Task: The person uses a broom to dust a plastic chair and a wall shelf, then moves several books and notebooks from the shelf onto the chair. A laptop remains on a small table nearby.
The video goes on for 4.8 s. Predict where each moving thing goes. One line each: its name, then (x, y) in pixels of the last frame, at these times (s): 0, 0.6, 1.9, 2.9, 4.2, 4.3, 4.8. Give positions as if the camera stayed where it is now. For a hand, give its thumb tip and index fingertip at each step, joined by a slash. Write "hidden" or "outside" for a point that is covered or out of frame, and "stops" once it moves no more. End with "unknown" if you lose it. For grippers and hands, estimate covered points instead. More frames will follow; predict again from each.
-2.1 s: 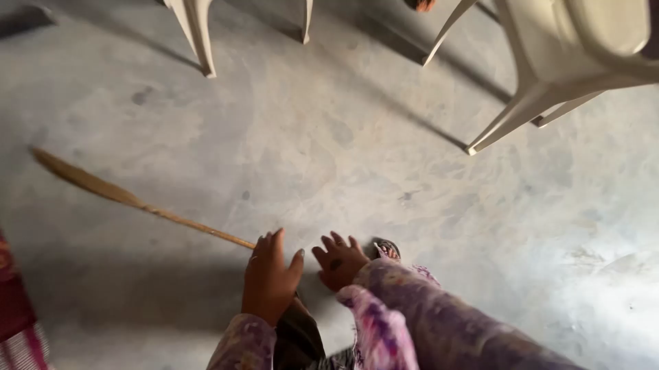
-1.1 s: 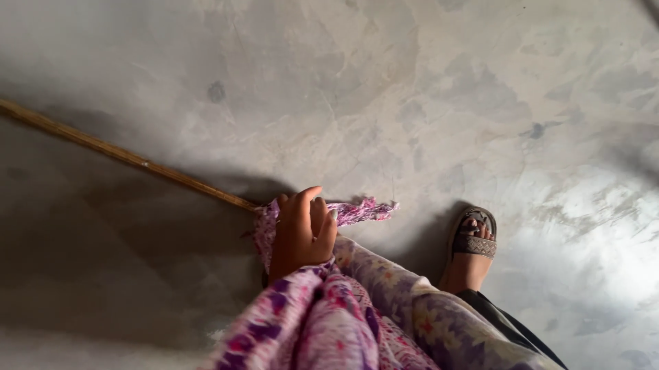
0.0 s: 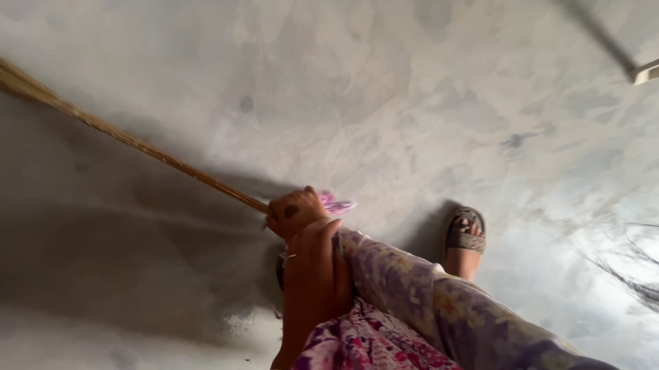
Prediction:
straw hand broom: (139, 147) (131, 165) hidden hidden hidden hidden hidden
right hand: (270, 220)/(277, 218) (287, 290)/(295, 290) unknown

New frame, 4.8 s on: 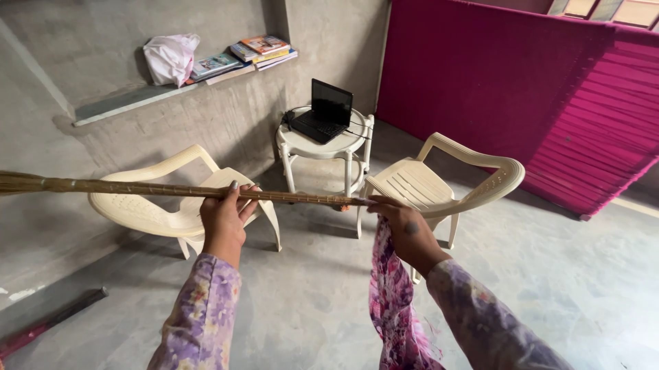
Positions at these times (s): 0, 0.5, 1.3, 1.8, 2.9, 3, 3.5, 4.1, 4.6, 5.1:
straw hand broom: (149, 189) (186, 196) (267, 135) (263, 134) (284, 115) (278, 120) (273, 134) (254, 148) (221, 175) (201, 159)
left hand: (236, 185)/(238, 184) (244, 179)/(245, 179) (321, 145)/(312, 146) (314, 140)/(308, 143) (194, 137)/(196, 141) (175, 147)/(177, 151) (145, 147)/(147, 155) (99, 175)/(81, 181) (123, 192)/(105, 194) (116, 208)/(103, 191)
right hand: (390, 215)/(372, 205) (388, 215)/(365, 186) (425, 173)/(415, 162) (414, 165)/(402, 149) (292, 115)/(285, 113) (289, 119)/(283, 120) (277, 136)/(275, 140) (260, 149)/(261, 155) (233, 172)/(233, 175) (208, 152)/(208, 156)

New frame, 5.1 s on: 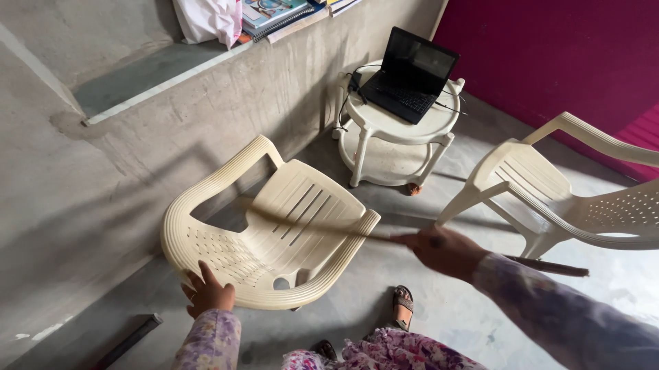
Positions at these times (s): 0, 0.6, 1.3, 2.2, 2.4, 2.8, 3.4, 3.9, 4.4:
straw hand broom: (391, 239) (404, 231) (426, 219) (407, 195) (430, 173) (460, 42) outside outside outside
left hand: (228, 286)/(201, 261) (238, 282)/(215, 263) (245, 205)/(223, 180) (245, 183)/(227, 161) (251, 159)/(232, 136) (267, 25)/outside outside outside outside
right hand: (411, 235)/(397, 231) (426, 231)/(430, 235) (455, 215)/(438, 217) (430, 194)/(430, 198) (440, 169)/(440, 175) (487, 33)/(481, 36) outside outside outside

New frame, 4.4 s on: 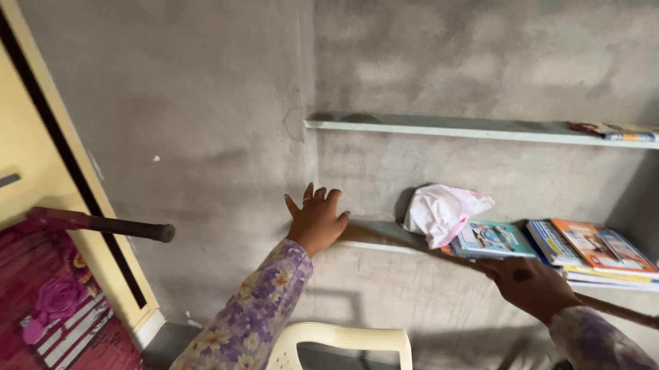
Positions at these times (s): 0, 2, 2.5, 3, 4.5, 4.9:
straw hand broom: (468, 264) hidden hidden outside (635, 136) (606, 124)
left hand: (345, 216)/(337, 195) (496, 180)/(498, 131) (507, 159)/(502, 129) (499, 163)/(495, 134) (500, 172)/(496, 142) (462, 170)/(457, 142)

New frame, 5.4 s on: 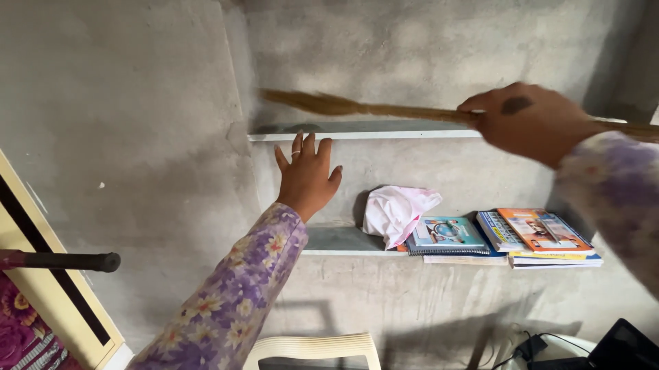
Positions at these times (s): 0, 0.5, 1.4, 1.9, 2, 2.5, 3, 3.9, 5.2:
straw hand broom: (453, 116) (460, 117) outside outside outside outside outside outside outside
left hand: (337, 169)/(327, 144) (335, 170)/(325, 142) (385, 148)/(380, 117) (470, 56)/(468, 20) (482, 49)/(483, 9) (439, 33)/outside (379, 37)/(375, 7) (342, 61)/(342, 31) (319, 61)/(317, 30)
right hand: (475, 121)/(462, 111) (483, 121)/(467, 107) outside outside outside outside outside outside outside

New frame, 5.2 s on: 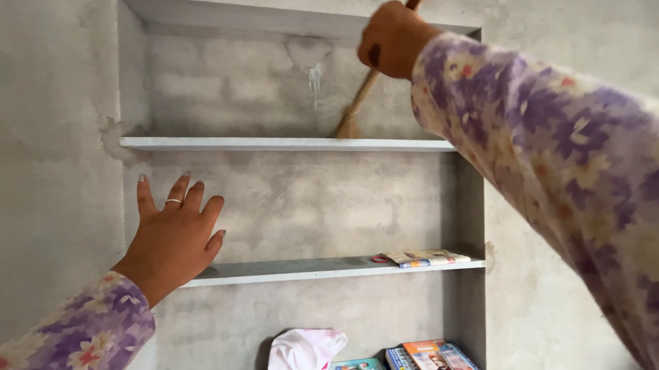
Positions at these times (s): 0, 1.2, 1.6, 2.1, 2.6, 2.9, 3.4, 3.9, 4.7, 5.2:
straw hand broom: (376, 70) (346, 20) (296, 86) (358, 52) (394, 47) (411, 45) (499, 81) (542, 96) (465, 79) hidden
left hand: (214, 236)/(213, 204) (209, 245)/(208, 214) (211, 246)/(211, 216) (220, 247)/(216, 217) (283, 250)/(280, 222) (304, 252)/(302, 224) (306, 264)/(303, 235) (307, 265)/(306, 234) (343, 245)/(340, 217) (276, 245)/(272, 220)
right hand: (397, 63)/(398, 58) (369, 24)/(372, 13) (314, 87)/(314, 82) (353, 63)/(351, 61) unknown

